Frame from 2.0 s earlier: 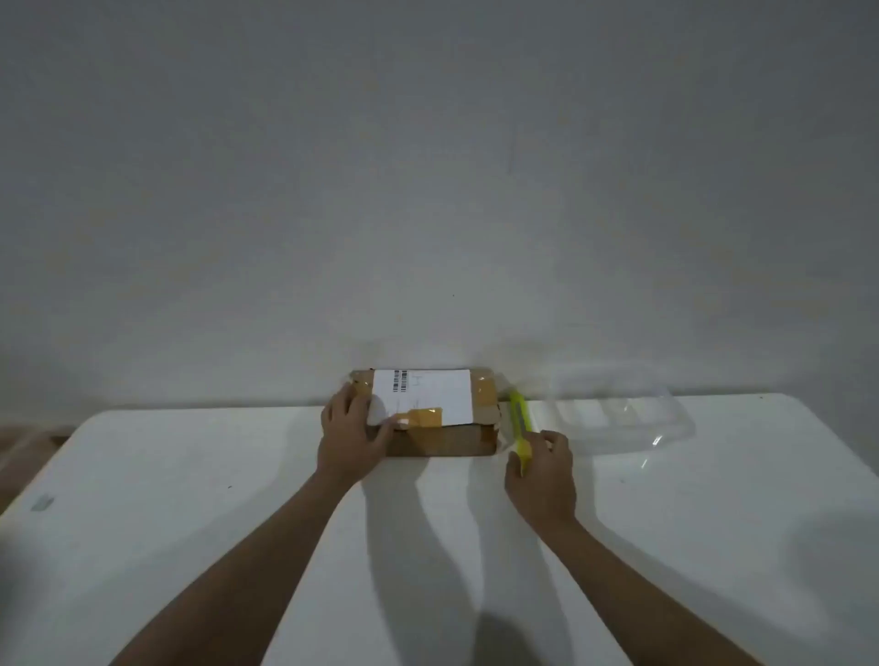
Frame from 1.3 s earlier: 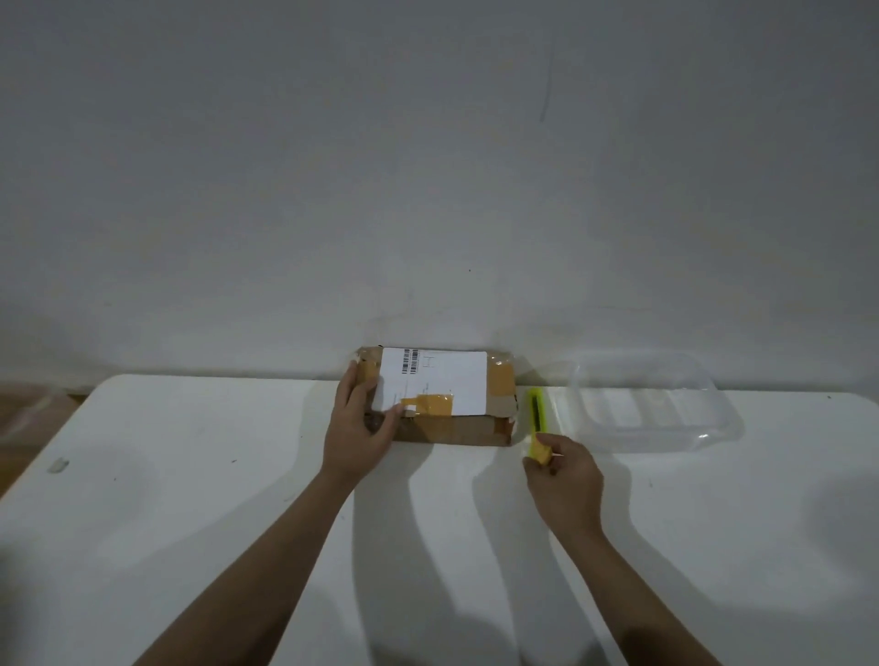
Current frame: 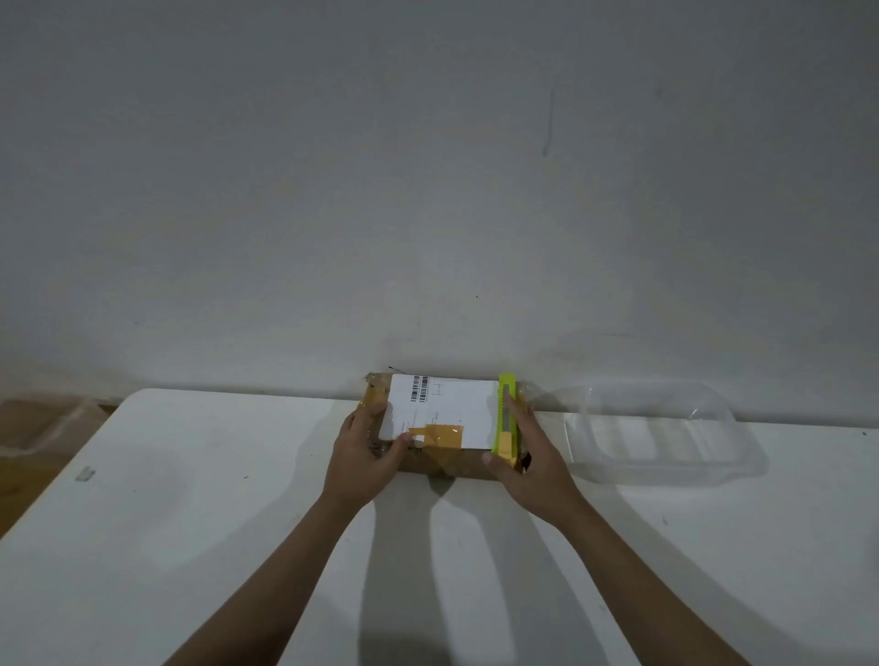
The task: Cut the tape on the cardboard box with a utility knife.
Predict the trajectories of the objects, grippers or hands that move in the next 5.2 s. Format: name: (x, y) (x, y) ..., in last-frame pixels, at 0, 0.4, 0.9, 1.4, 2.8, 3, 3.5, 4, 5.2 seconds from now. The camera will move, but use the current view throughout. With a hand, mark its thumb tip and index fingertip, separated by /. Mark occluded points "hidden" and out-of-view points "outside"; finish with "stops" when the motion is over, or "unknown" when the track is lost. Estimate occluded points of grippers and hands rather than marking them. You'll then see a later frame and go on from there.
cardboard box with white label: (445, 423) (435, 506) (436, 531) (431, 536) stops
yellow-green utility knife: (507, 417) (515, 508) (563, 558) (573, 569) (585, 546) (585, 544) (590, 549) (591, 554) (599, 566)
left hand: (407, 434)/(386, 401) (395, 520)/(375, 475) (389, 551)/(368, 498) (502, 548)/(488, 467) (510, 573)/(491, 474) stops
right hand: (484, 453)/(507, 391) (487, 554)/(519, 473) (558, 612)/(547, 520) (576, 590)/(584, 524) (597, 563)/(583, 527) (599, 559)/(581, 522) (604, 560)/(585, 528) (599, 565)/(581, 533) (615, 587)/(598, 542)

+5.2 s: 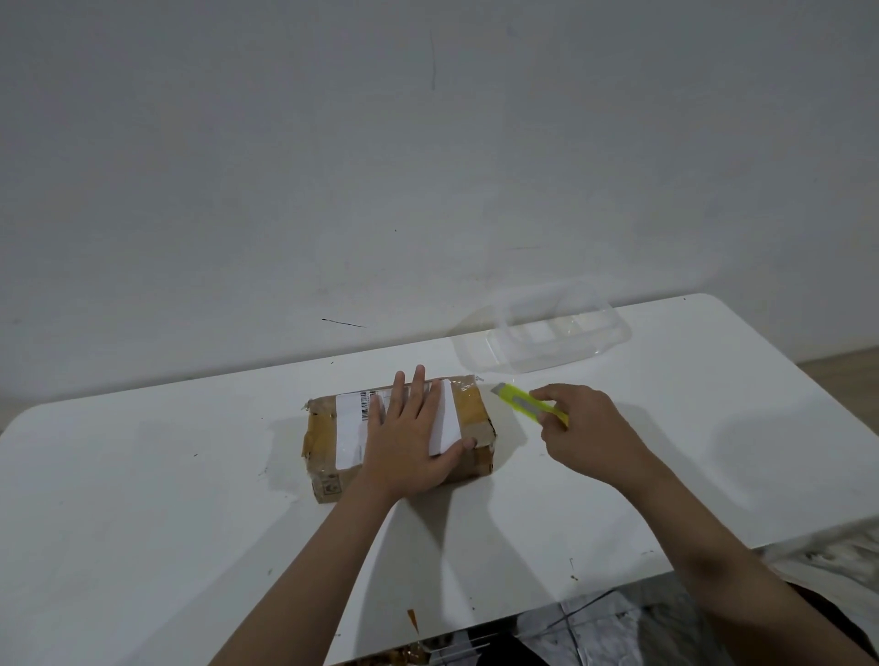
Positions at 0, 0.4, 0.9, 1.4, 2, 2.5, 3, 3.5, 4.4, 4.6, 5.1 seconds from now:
yellow-green utility knife: (533, 406) (517, 400) (520, 405) (523, 411) (532, 423) (530, 434) (532, 424) (518, 435) (461, 416) (473, 408) (472, 413)
left hand: (470, 436)/(436, 377) (469, 434)/(436, 375) (470, 435)/(436, 376) (470, 436)/(437, 377) (468, 434)/(436, 375) (467, 434)/(436, 375) (400, 466)/(417, 402) (428, 446)/(388, 391) (424, 458)/(381, 393) (422, 459)/(380, 393) (427, 458)/(415, 398)
right hand: (547, 414)/(529, 392) (525, 407)/(513, 383) (530, 411)/(513, 389) (531, 411)/(514, 394) (545, 429)/(527, 412) (539, 437)/(522, 418) (542, 434)/(524, 408) (528, 445)/(512, 419) (470, 425)/(458, 405) (476, 417)/(468, 397) (480, 420)/(466, 403)

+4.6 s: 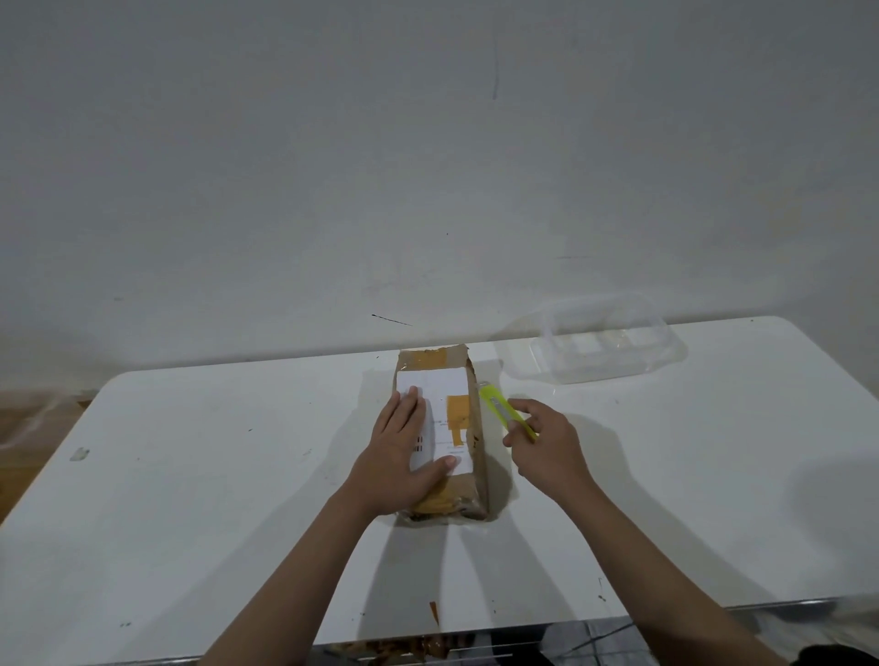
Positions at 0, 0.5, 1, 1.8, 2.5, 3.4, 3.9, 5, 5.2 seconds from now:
yellow-green utility knife: (510, 413) (508, 419) (509, 434) (512, 445) (521, 459) (545, 460) (567, 451) (552, 433) (553, 430)
left hand: (455, 457)/(420, 390) (460, 457)/(453, 398) (460, 456)/(452, 397) (461, 457)/(453, 397) (460, 459)/(455, 399) (473, 500)/(455, 422) (521, 460)/(480, 430) (515, 466)/(485, 412) (515, 466)/(484, 411)
right hand: (512, 422)/(506, 402) (516, 426)/(503, 407) (516, 438)/(504, 421) (521, 451)/(507, 431) (533, 464)/(514, 448) (553, 466)/(540, 446) (571, 460)/(560, 436) (563, 448)/(549, 424) (560, 446)/(557, 440)

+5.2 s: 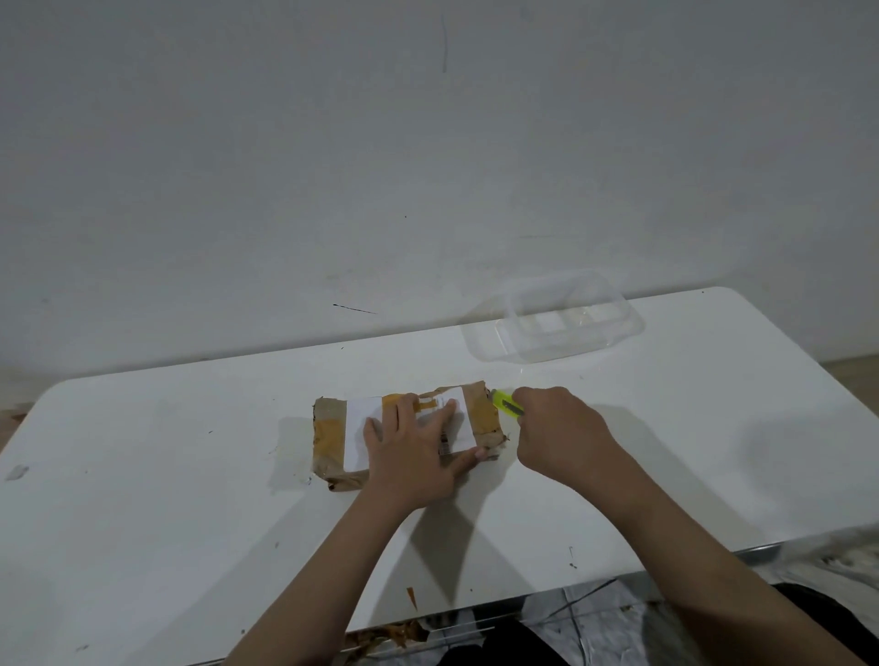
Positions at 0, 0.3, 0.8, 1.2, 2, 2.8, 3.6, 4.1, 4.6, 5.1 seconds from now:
yellow-green utility knife: (519, 409) (518, 414) (524, 410) (508, 415) (518, 421) (518, 416) (515, 417) (520, 427) (516, 381) (528, 438)
right hand: (527, 424)/(524, 418) (527, 424)/(524, 421) (536, 424)/(526, 416) (519, 437)/(511, 418) (533, 429)/(528, 429) (532, 425)/(520, 410) (524, 427)/(514, 414) (526, 435)/(514, 414) (524, 391)/(518, 361) (537, 445)/(523, 426)

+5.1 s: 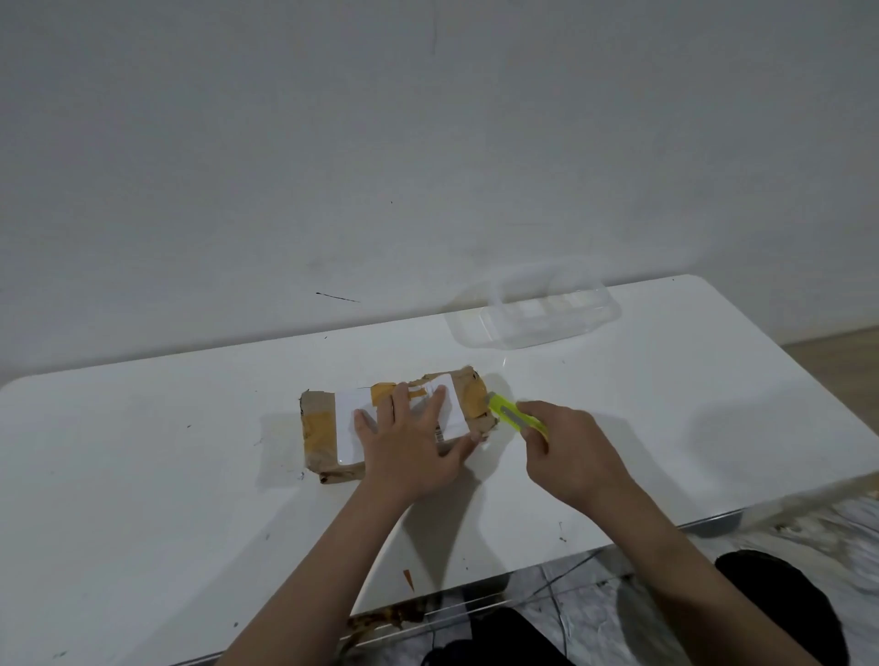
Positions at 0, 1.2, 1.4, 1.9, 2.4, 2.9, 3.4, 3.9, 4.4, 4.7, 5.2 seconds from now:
cardboard box with white label: (397, 424) (393, 421) (395, 421) (393, 421) (393, 421) (394, 421) (396, 421) (394, 416) (367, 404) (364, 402) (360, 393)
yellow-green utility knife: (521, 419) (518, 389) (510, 374) (505, 392) (521, 399) (524, 377) (523, 402) (510, 386) (481, 349) (474, 331) (467, 328)
left hand: (477, 429)/(441, 380) (473, 419)/(435, 374) (474, 421)/(436, 375) (474, 419)/(434, 373) (475, 419)/(434, 373) (475, 421)/(435, 374) (472, 421)/(436, 375) (470, 420)/(436, 373) (408, 413)/(358, 419) (367, 414)/(354, 357) (375, 380)/(370, 343)
right hand: (530, 425)/(515, 408) (531, 390)/(512, 376) (520, 382)/(505, 367) (521, 401)/(509, 388) (540, 400)/(517, 392) (534, 384)/(517, 366) (527, 401)/(510, 379) (512, 381)/(496, 367) (486, 358)/(487, 345) (472, 345)/(470, 344) (461, 353)/(456, 334)

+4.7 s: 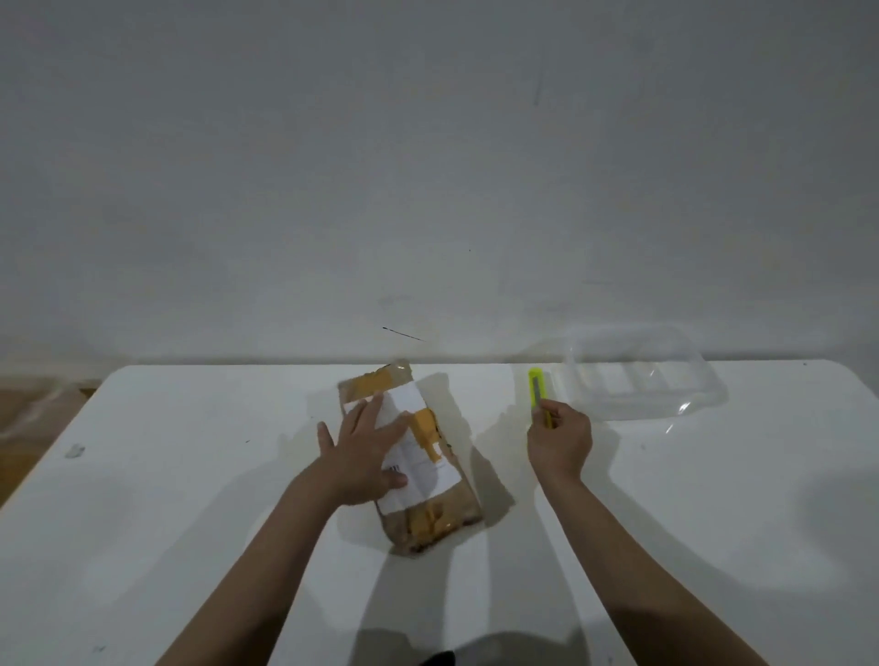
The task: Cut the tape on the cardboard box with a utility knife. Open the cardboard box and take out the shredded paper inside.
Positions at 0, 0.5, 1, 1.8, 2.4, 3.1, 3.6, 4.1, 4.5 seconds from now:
cardboard box with white label: (409, 456) (407, 446) (408, 439) (412, 423) (413, 431) (410, 425) (433, 455) (440, 454) (442, 458)
left hand: (409, 471)/(407, 405) (423, 436)/(425, 392) (416, 470)/(436, 404) (388, 457)/(314, 392) (389, 461)/(323, 399) (377, 410)/(336, 367) (395, 429)/(373, 394) (409, 413)/(398, 382) (376, 413)/(385, 386)
right hand: (535, 410)/(534, 407) (521, 418)/(519, 395) (494, 407)/(488, 383) (455, 429)/(456, 396) (460, 386)/(495, 356) (447, 402)/(456, 362) (479, 437)/(489, 392) (459, 416)/(464, 383) (476, 399)/(472, 383)

